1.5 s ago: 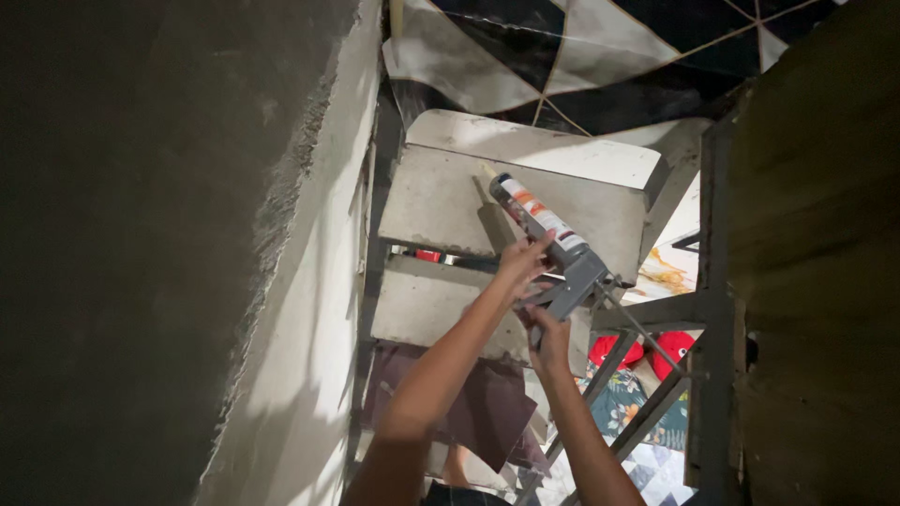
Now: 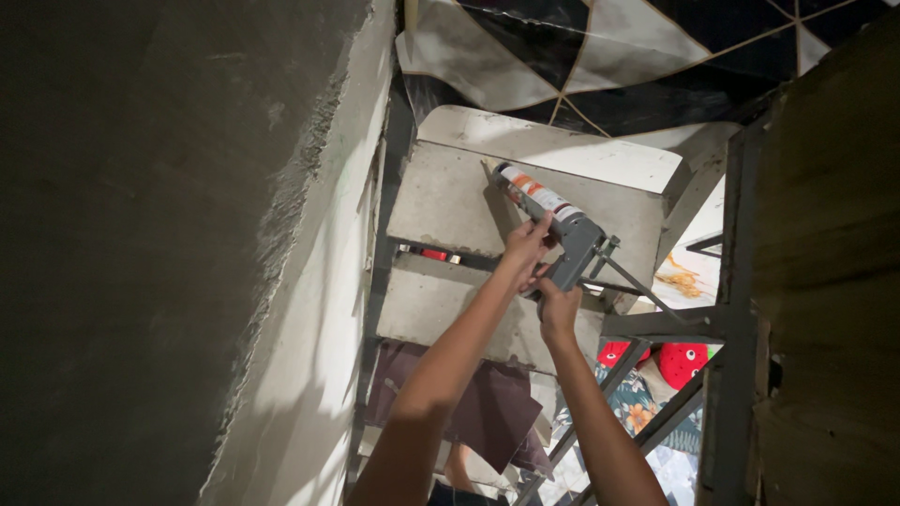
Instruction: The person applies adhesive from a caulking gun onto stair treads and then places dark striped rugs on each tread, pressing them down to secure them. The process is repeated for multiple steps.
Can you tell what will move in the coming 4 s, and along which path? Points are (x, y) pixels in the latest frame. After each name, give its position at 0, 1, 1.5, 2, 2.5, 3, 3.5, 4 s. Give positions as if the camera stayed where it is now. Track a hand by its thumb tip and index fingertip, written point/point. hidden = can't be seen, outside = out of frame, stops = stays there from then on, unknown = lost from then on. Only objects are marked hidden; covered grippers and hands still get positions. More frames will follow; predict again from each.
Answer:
caulking gun with adhesive tube: (565, 228) (555, 226) (568, 228) (562, 222) (574, 231) (576, 225) (609, 235) (633, 250)
left hand: (547, 214)/(554, 220) (576, 297)/(552, 256) (580, 297)/(563, 264) (580, 295)/(560, 262) (601, 297)/(574, 265) (602, 295)/(580, 265) (623, 306)/(607, 273) (646, 329)/(624, 294)
right hand: (539, 280)/(540, 271) (540, 279)/(545, 267) (553, 281)/(556, 268) (548, 281)/(549, 271) (576, 285)/(573, 282) (572, 284)/(576, 284) (593, 287)/(595, 290) (615, 305)/(615, 296)

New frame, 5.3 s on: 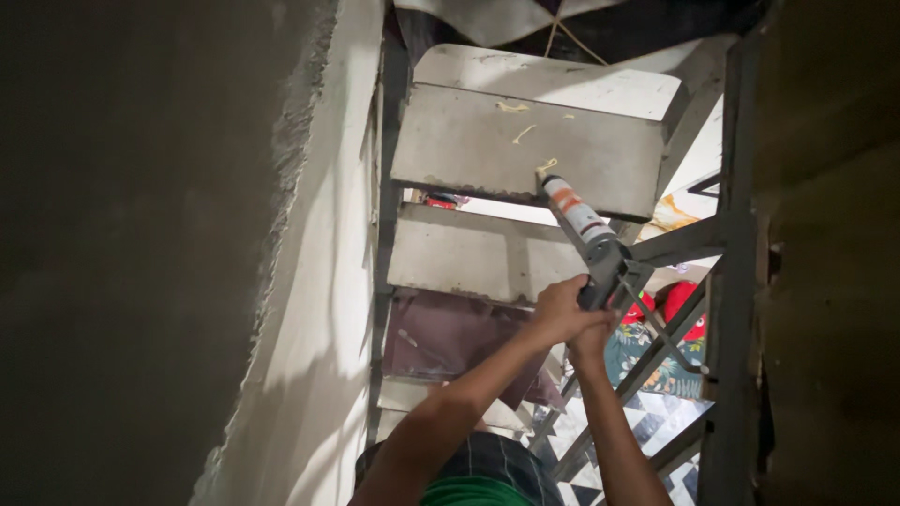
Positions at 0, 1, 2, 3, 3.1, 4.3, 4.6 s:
caulking gun with adhesive tube: (593, 236) (624, 270) (579, 269) (521, 274) stops
dark striped rug with maroon backing: (471, 342) (471, 342) (471, 342) (471, 342) (471, 342) (491, 350) (494, 320)
left hand: (616, 319)/(590, 293) (641, 357)/(624, 328) (509, 247)/(518, 245) (485, 268)/(489, 276) (491, 289)/(490, 294) (470, 346)/(476, 337) (459, 320)/(462, 304)
right hand: (574, 303)/(586, 289) (591, 334)/(600, 323) (591, 347)/(584, 303) (542, 299)/(546, 299) (539, 302)/(547, 305) (516, 364)/(514, 344) (565, 343)/(564, 335)

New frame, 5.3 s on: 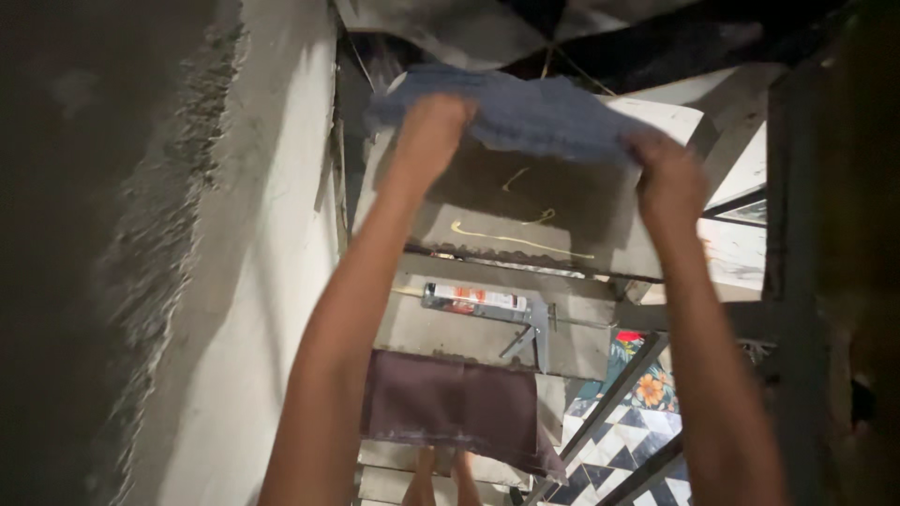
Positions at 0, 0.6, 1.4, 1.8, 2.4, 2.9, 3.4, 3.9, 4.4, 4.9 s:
dark striped rug with maroon backing: (523, 118) (523, 196) (521, 193) (521, 204) stops
left hand: (466, 114)/(466, 114) (456, 238)/(479, 209) (463, 254)/(479, 228) (494, 214)/(499, 185) (537, 205)/(541, 159) (485, 150)/(474, 117) (465, 160)/(449, 122) (425, 127)/(416, 93) (422, 189)/(401, 158) (452, 201)/(443, 168)
right hand: (645, 152)/(626, 137) (597, 250)/(579, 222) (591, 281)/(577, 221) (490, 247)/(503, 211) (510, 176)/(524, 140) (553, 163)/(586, 132) (557, 162)/(584, 131) (498, 175)/(524, 143) (577, 181)/(615, 159) (484, 226)/(503, 189)

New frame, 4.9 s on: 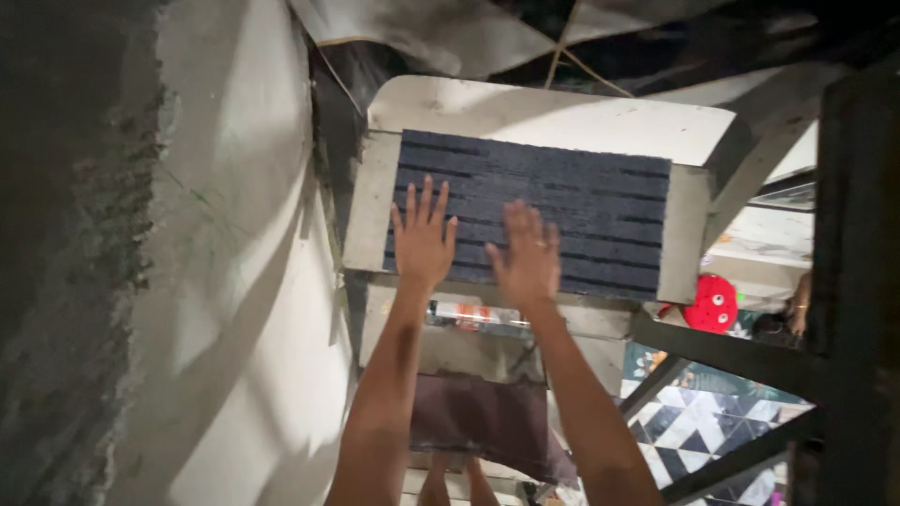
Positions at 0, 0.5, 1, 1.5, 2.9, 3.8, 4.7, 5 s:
caulking gun with adhesive tube: (503, 319) (503, 319) (503, 319) (503, 319) (551, 396) (546, 390) (594, 403) (593, 400)
left hand: (454, 220)/(443, 184) (462, 217)/(460, 186) (451, 262)/(455, 239) (463, 324)/(451, 297) (512, 401)/(504, 386) (508, 407)/(513, 392) outside/(564, 490) outside/(577, 478)
right hand: (490, 246)/(510, 205) (508, 255)/(537, 223) (483, 266)/(507, 229) (578, 354)/(615, 334) outside/(533, 499) (516, 501)/(519, 498) (562, 491)/(569, 475) (560, 496)/(572, 486)

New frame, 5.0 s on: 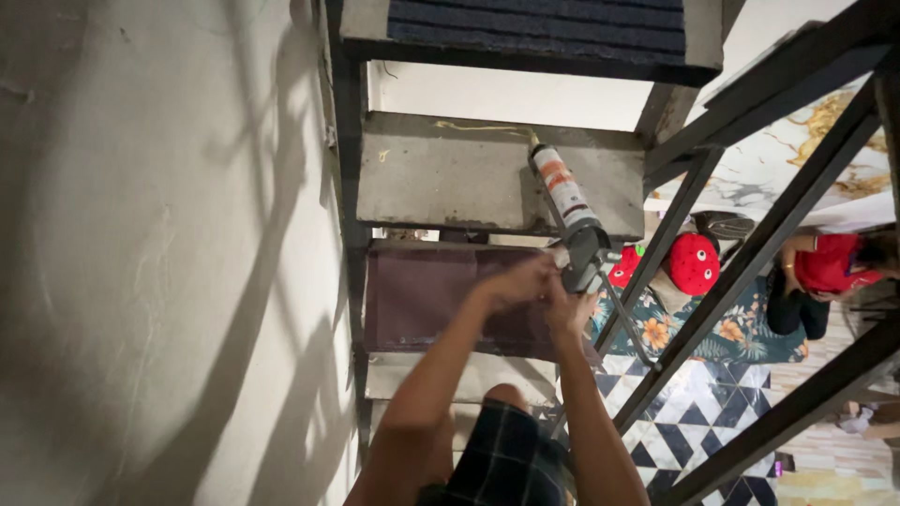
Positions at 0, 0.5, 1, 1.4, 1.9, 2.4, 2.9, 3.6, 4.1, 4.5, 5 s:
caulking gun with adhesive tube: (574, 218) (580, 219) (559, 218) (501, 220) (538, 225) (584, 217) (537, 194) (561, 230) (621, 247) (610, 248) (526, 214)
left hand: (564, 282)/(564, 253) (557, 179)/(570, 188) (527, 186)/(537, 191) (458, 192)/(474, 190) (498, 188)/(513, 192) (541, 183)/(554, 184) (478, 180)/(491, 180) (506, 209)/(511, 206) (571, 219)/(582, 220) (554, 223)/(566, 222) (470, 205)/(478, 203)
right hand: (549, 280)/(559, 268) (565, 281)/(579, 281) (550, 281)/(561, 282) (500, 278)/(510, 276) (534, 281)/(547, 280) (584, 271)/(585, 257) (543, 231)/(545, 245) (568, 281)/(568, 283) (633, 304)/(633, 305) (629, 320)/(623, 295) (530, 288)/(533, 288)

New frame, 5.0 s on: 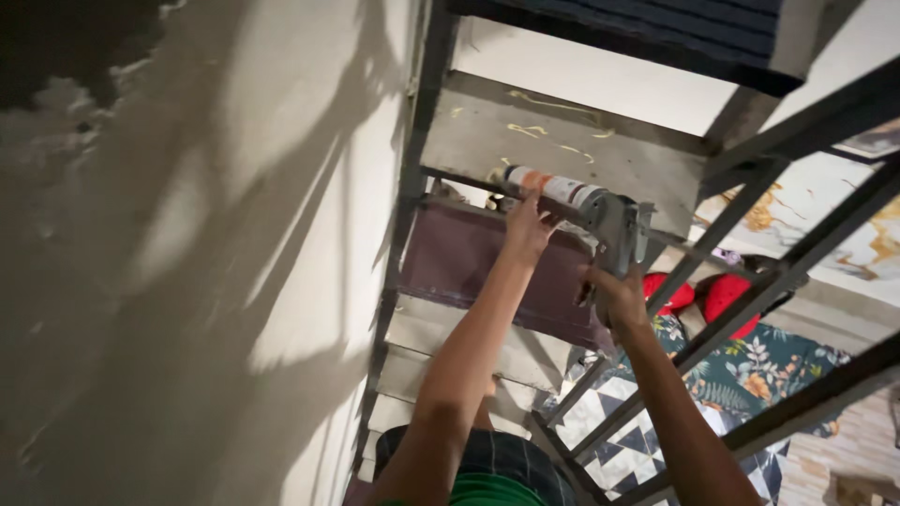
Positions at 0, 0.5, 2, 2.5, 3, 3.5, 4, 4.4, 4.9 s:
caulking gun with adhesive tube: (591, 205) (611, 218) (639, 351) (596, 371) (611, 360) (617, 341) (613, 337) (604, 340) (604, 340)
dark striped rug with maroon backing: (487, 267) (487, 267) (487, 267) (487, 267) (487, 267) (487, 267) (509, 288) (547, 269) (518, 281)
left hand: (536, 185)/(543, 186) (564, 194)/(568, 197) (653, 327)/(658, 327) (607, 347)/(613, 357) (546, 347)/(551, 329) (585, 342)/(598, 322) (574, 328)/(573, 323) (550, 263)/(547, 257) (566, 273)/(566, 266)
right hand: (585, 273)/(587, 274) (610, 287)/(609, 291) (609, 416)/(641, 396) (558, 429)/(589, 418) (614, 421)/(621, 396) (614, 404)/(618, 383) (612, 401)/(618, 378) (610, 395)/(614, 370) (598, 377)/(623, 334)

